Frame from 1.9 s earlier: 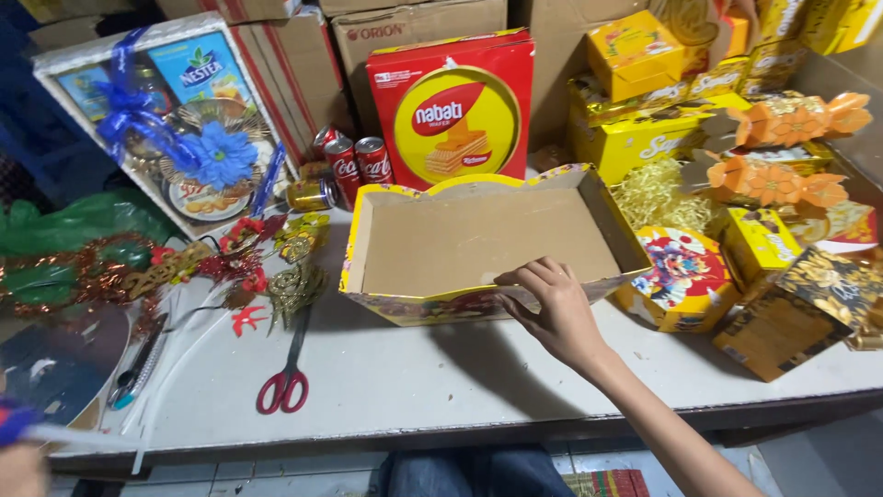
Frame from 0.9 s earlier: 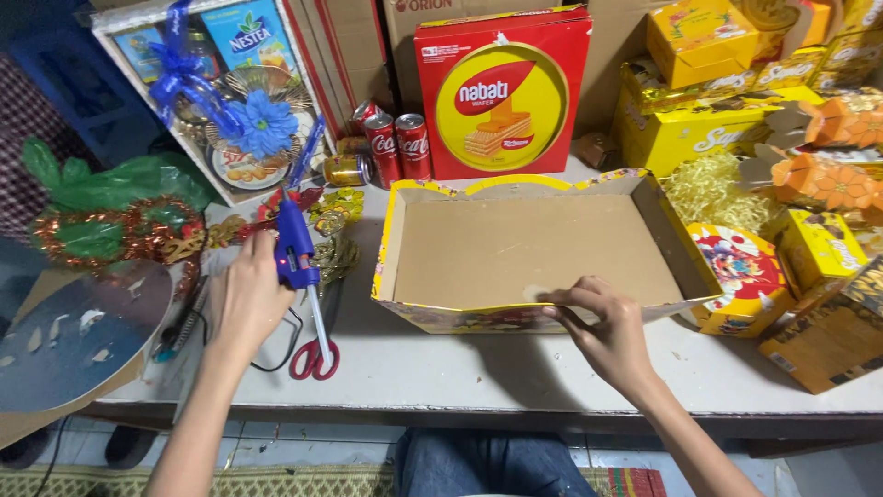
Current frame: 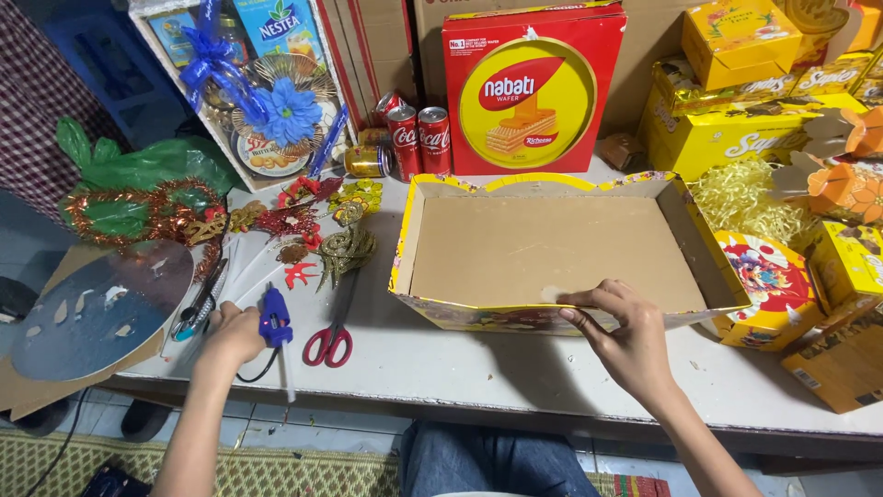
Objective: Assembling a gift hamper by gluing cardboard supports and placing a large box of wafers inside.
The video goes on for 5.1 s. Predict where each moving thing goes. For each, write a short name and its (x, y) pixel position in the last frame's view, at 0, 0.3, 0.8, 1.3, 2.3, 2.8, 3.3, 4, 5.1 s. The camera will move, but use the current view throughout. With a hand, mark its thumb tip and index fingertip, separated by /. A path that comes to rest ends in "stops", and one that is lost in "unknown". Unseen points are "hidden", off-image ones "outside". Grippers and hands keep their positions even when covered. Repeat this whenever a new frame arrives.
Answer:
yellow cardboard hamper tray: (556, 251) (557, 252) (543, 264) stops
rolled brown cardboard support: (620, 150) (620, 150) (620, 150) (620, 150) (620, 150) (620, 150) (620, 150) (614, 145) (575, 232)
left hand: (261, 339)/(252, 319) (255, 349)/(253, 318) (318, 262)/(316, 273) (660, 269)/(641, 197) (555, 181)/(613, 157) (632, 288)/(663, 202) (463, 191)/(471, 156) (456, 230)/(463, 203) (529, 220)/(536, 210)
right hand: (560, 312)/(561, 306) (560, 311)/(561, 306) (579, 302)/(564, 302) (610, 208)/(561, 225) (577, 327)/(594, 251) (857, 114)/(771, 113) (660, 51)/(655, 60) (610, 150)/(621, 145) (612, 179)/(582, 212)

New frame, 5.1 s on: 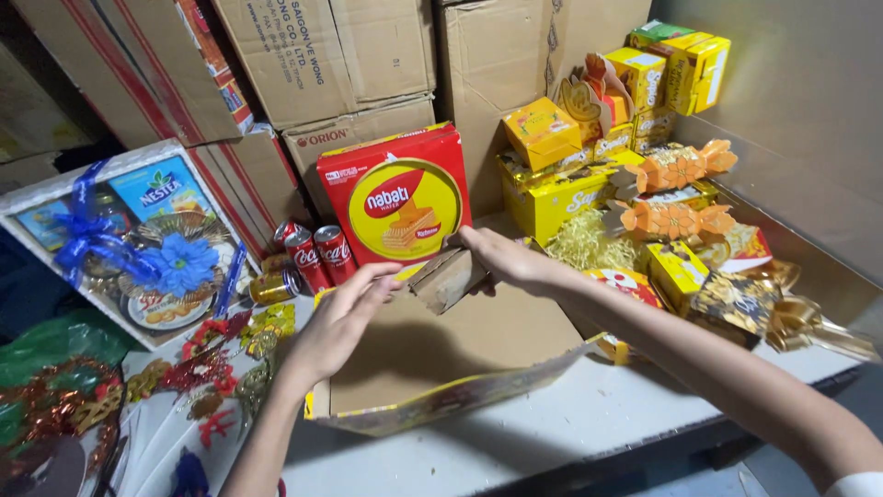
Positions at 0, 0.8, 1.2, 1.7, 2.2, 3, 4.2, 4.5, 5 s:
rolled brown cardboard support: (448, 280) (447, 307) (454, 305) (456, 312) (446, 317) (449, 309) (450, 304) stops
red-handled scissors: (254, 451) (254, 451) (254, 451) (254, 451) (254, 451) (249, 458) (269, 475) (404, 402) (436, 388)
left hand: (391, 280)/(404, 270) (469, 333)/(437, 278) (454, 333)/(447, 288) (439, 302)/(436, 305) (419, 302)/(419, 312) (243, 479)/(218, 482) outside/(300, 484) (427, 451)/(398, 391) (449, 414)/(431, 413)
right hand: (459, 231)/(448, 262) (450, 332)/(448, 270) (447, 343)/(451, 270) (440, 346)/(443, 279) (438, 321)/(425, 283) (462, 276)/(442, 282) (467, 280)/(437, 265) (471, 284)/(445, 264) (488, 275)/(463, 265)

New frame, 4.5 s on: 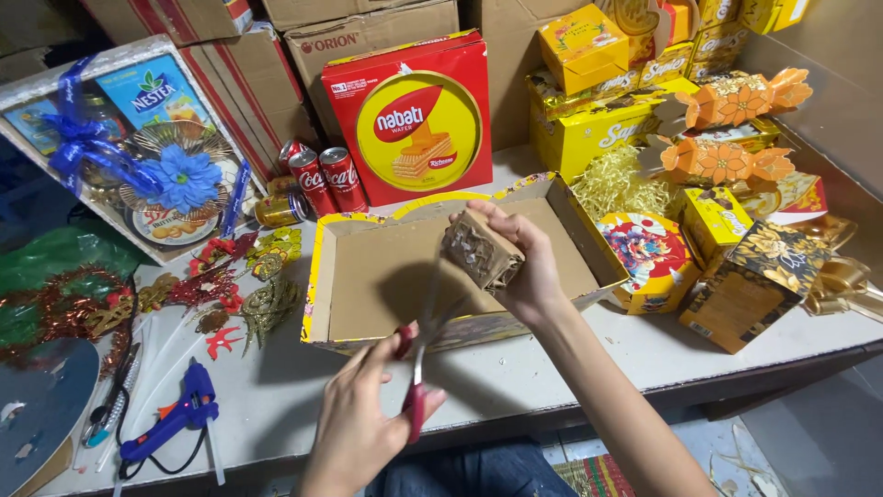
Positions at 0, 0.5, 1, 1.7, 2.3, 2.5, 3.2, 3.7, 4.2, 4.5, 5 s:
rolled brown cardboard support: (481, 250) (482, 244) (503, 246) (529, 235) (512, 233) (497, 244) (481, 250) (483, 253) (452, 211) (453, 204) (455, 199)
red-handled scissors: (419, 348) (454, 337) (482, 331) (480, 338) (240, 337) (252, 371) (275, 381) stops
left hand: (441, 400)/(413, 337) (467, 365)/(448, 362) (497, 360)/(475, 355) (493, 363)/(481, 372) (255, 358)/(248, 367) (251, 394)/(244, 407) (446, 303)/(403, 237) (509, 261)/(484, 227) (477, 213)/(452, 182) (468, 199)/(451, 185) (461, 191)/(452, 184)
right hand: (500, 227)/(471, 203) (522, 216)/(493, 204) (545, 223)/(533, 226) (578, 211)/(560, 214) (546, 201)/(508, 208) (526, 214)/(504, 208) (511, 213)/(477, 227) (513, 193)/(494, 240) (469, 197)/(474, 186) (466, 179)/(462, 201) (463, 187)/(458, 180)

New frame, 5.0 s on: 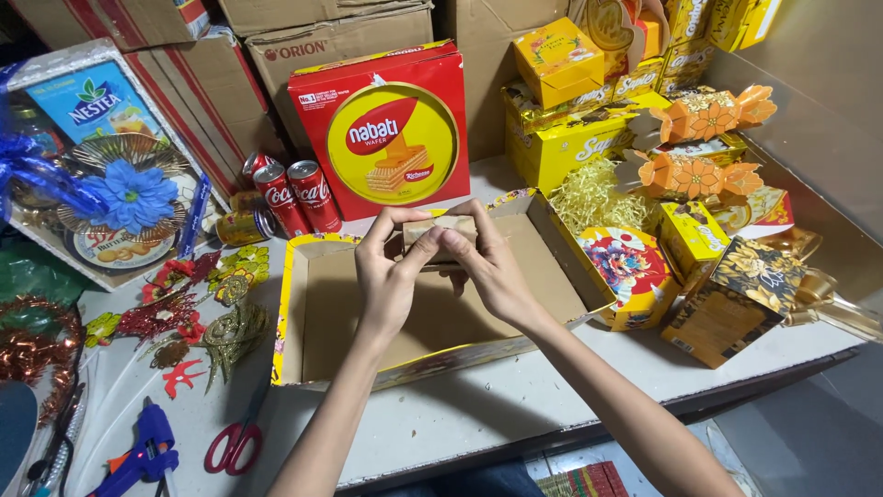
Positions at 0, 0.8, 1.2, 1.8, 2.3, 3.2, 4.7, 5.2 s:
rolled brown cardboard support: (439, 239) (435, 231) (423, 233) (424, 236) (420, 240) (422, 235) (459, 169) (472, 189)
left hand: (445, 232)/(435, 223) (435, 231)/(435, 192) (416, 254)/(407, 216) (409, 248)/(407, 221) (405, 252)/(405, 227) (405, 262)/(402, 221) (392, 208)/(373, 177) (232, 451)/(219, 461)
right hand: (448, 227)/(441, 217) (438, 247)/(435, 206) (423, 258)/(410, 216) (437, 253)/(431, 215) (431, 253)/(429, 221) (434, 257)/(430, 215) (447, 185)/(462, 182) (454, 211)/(457, 199)

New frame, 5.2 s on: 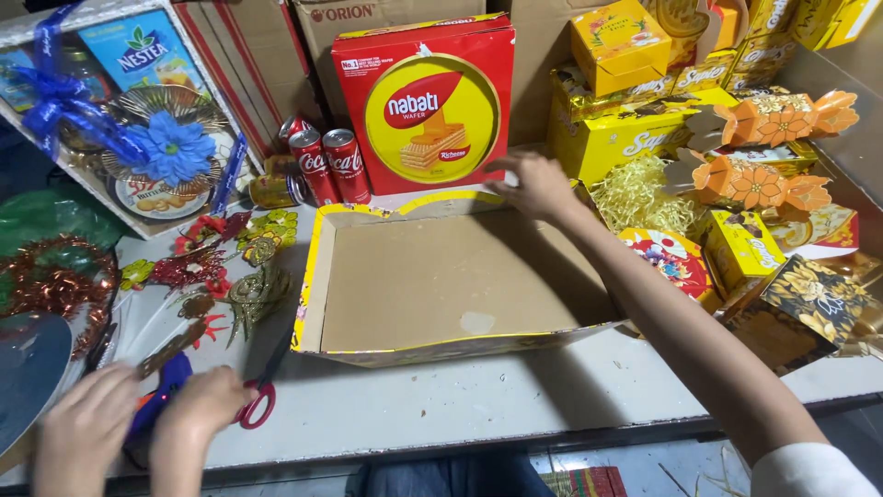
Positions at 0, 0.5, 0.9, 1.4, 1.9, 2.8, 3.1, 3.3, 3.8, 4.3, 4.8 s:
blue hot glue gun: (166, 385) (174, 383) (173, 376) (345, 129) (482, 188) (492, 204) (493, 206) (493, 209) (495, 221) (497, 220) (253, 289)
yellow cardboard hamper tray: (462, 276) (473, 290) (440, 276) (445, 277) (448, 276) (448, 279) (447, 280) (446, 283) (447, 283) stops
rolled brown cardboard support: (511, 165) (522, 187) (530, 204) stops
left hand: (249, 397)/(235, 405) (175, 405)/(152, 374) (175, 411)/(154, 378) (340, 195)/(337, 140) (472, 185)/(475, 225) (476, 204)/(470, 245) (475, 208)/(467, 246) (475, 212)/(465, 250) (474, 222)/(459, 259) (472, 239)/(459, 260) (226, 320)/(210, 301)
right hand: (490, 185)/(494, 172) (530, 212)/(515, 199) (523, 258)/(535, 223) (526, 225)/(518, 213) (531, 225)/(520, 207) (534, 223)/(518, 208) (534, 224)/(520, 208) (535, 228)/(522, 212) (534, 226)/(519, 211) (535, 226)/(519, 217) (543, 233)/(516, 227)

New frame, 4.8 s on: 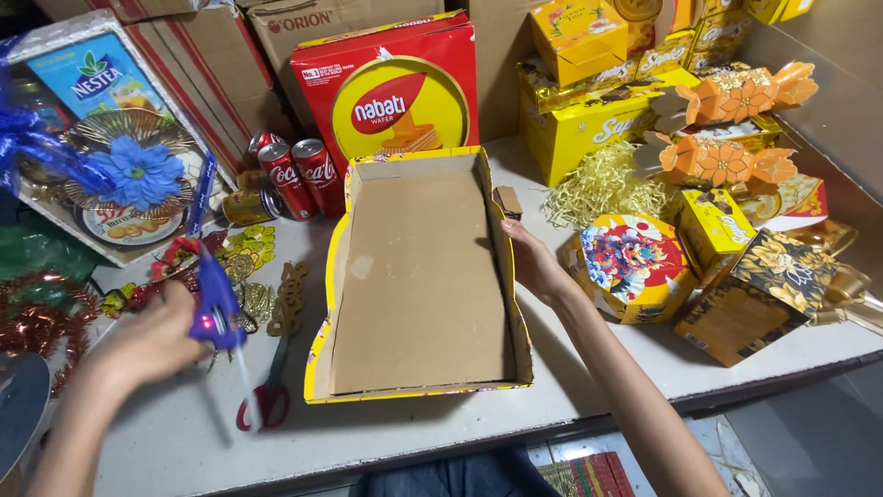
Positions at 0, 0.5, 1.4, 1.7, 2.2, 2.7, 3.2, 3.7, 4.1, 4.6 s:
blue hot glue gun: (215, 304) (309, 289) (285, 295) stops
left hand: (196, 337)/(180, 320) (282, 305)/(287, 279) (390, 241)/(327, 184) (386, 256)/(349, 191) (384, 259)/(350, 193) (407, 261)/(429, 220) (468, 272)/(474, 223) (467, 273)/(472, 224) (465, 274)/(462, 213) (463, 273)/(458, 208)
right hand: (506, 224)/(483, 221) (503, 221)/(490, 220) (520, 219)/(500, 211) (480, 255)/(494, 214) (480, 274)/(487, 218) (480, 275)/(487, 218) (480, 274)/(488, 214) (479, 274)/(487, 215) (477, 277)/(491, 216) (472, 279)/(482, 230)

